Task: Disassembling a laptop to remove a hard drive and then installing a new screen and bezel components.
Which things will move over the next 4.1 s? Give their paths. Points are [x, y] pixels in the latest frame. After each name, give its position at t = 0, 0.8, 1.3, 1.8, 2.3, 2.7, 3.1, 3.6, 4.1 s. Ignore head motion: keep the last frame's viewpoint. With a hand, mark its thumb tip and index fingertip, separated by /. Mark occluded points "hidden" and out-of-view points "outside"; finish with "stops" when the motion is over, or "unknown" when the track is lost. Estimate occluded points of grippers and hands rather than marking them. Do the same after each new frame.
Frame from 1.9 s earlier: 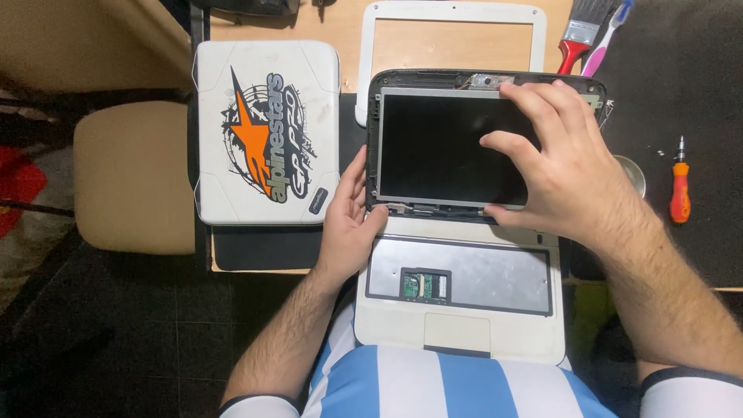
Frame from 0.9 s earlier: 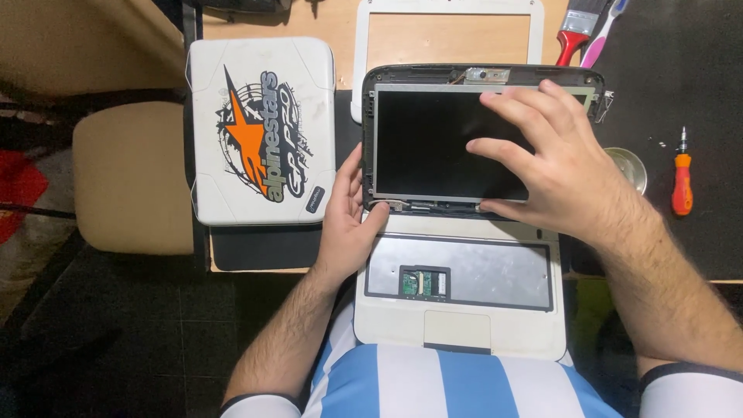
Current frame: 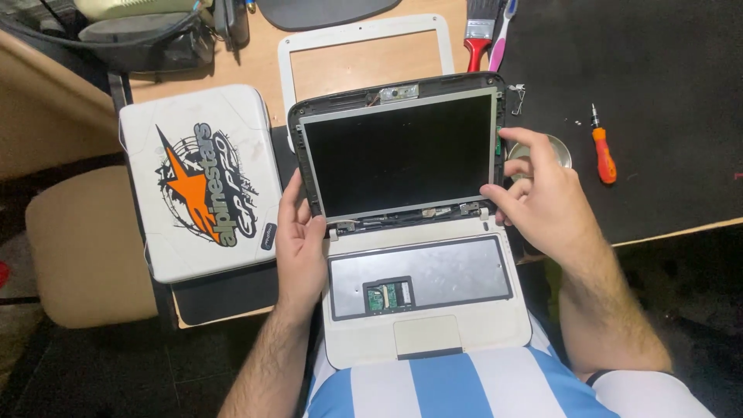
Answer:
open white laptop with exposed screen: [412, 226] [408, 225] [410, 227] [410, 228] [419, 262] [423, 272] stops
left hand: [321, 216]/[300, 171] [320, 218]/[298, 170] [319, 217]/[298, 171] [326, 230]/[308, 178] [327, 264]/[309, 212] [339, 268]/[316, 218] [350, 261]/[340, 254] [342, 269]/[348, 261] [344, 267]/[346, 264]
right hand: [484, 193]/[501, 137] [490, 192]/[509, 99] [487, 193]/[491, 103] [478, 204]/[492, 105] [490, 238]/[486, 143] [487, 243]/[480, 169] [422, 260]/[420, 249] [405, 265]/[388, 262] [403, 264]/[378, 261]

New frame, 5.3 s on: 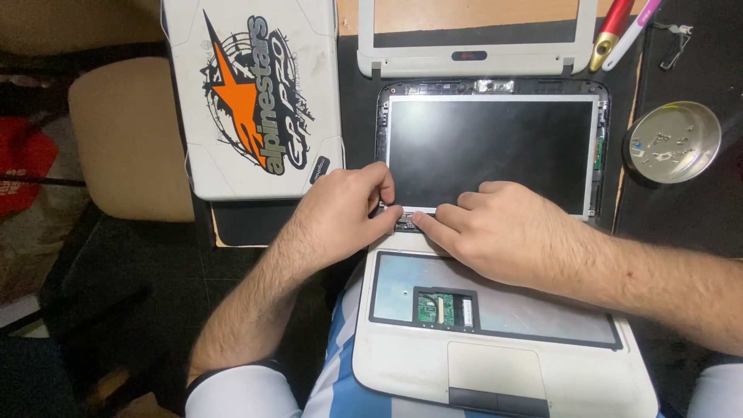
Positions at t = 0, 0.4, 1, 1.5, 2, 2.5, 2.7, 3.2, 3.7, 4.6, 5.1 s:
left hand: [395, 211]/[384, 204] [384, 208]/[379, 207] [374, 207]/[382, 204] [369, 224]/[377, 213] [363, 223]/[374, 214] [375, 220]/[373, 213] [382, 216]/[380, 214] [407, 219]/[408, 216] [405, 222]/[408, 215] stops
right hand: [458, 230]/[421, 214] [459, 234]/[442, 219] [474, 237]/[443, 222] [469, 231]/[429, 217] [471, 235]/[429, 217] [479, 237]/[443, 218] [485, 240]/[447, 220] [506, 251]/[478, 231] [502, 247]/[474, 224] [492, 242]/[504, 247] [476, 237]/[483, 239]

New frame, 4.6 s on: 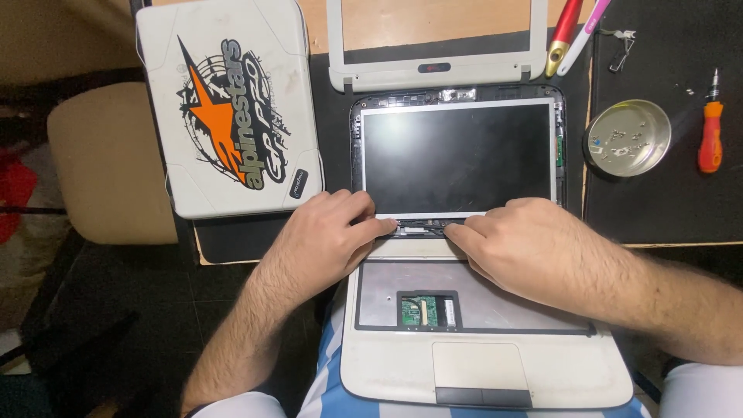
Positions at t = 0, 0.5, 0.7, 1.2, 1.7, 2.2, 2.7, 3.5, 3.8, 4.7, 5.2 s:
open white laptop with exposed screen: [464, 243] [466, 243] [466, 243] [466, 243] [466, 246] [465, 244] [465, 244] [466, 242] [466, 236] [456, 271] [481, 283]
left hand: [383, 232]/[387, 224] [382, 232]/[384, 227] [386, 230]/[386, 227] [391, 234]/[393, 228] [377, 223]/[388, 218] [365, 230]/[344, 175] [368, 220]/[360, 167] [367, 219]/[360, 165] [371, 212]/[368, 164] [356, 240]/[353, 213] [340, 303]/[382, 273]
right hand: [469, 244]/[480, 249] [454, 240]/[461, 242] [457, 250]/[457, 242] [458, 250]/[457, 244] [490, 237]/[482, 231] [567, 232]/[567, 213] [559, 217]/[566, 200] [559, 214]/[567, 193] [565, 204]/[593, 152] [546, 240]/[553, 205] [685, 304]/[570, 294]

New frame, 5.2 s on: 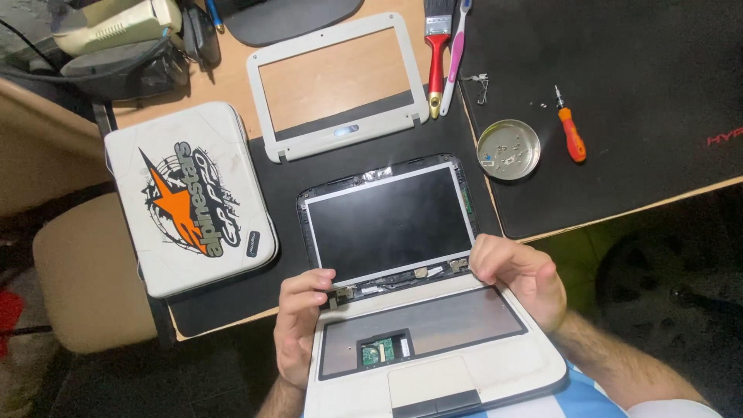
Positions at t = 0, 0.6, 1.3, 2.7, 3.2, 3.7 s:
orange-handled screwdriver: [570, 128] [570, 128] [578, 121] [650, 77] [624, 81] [533, 160]
left hand: [288, 335]/[327, 303] [318, 298]/[332, 280] [441, 207]/[447, 184] [444, 218]/[454, 185] [444, 218]/[454, 185] [444, 198]/[442, 181]
right hand: [550, 265]/[483, 284] [530, 237]/[480, 262] [577, 133]/[589, 116] [618, 75]/[639, 72] [591, 85]/[610, 75] [497, 167]/[522, 151]

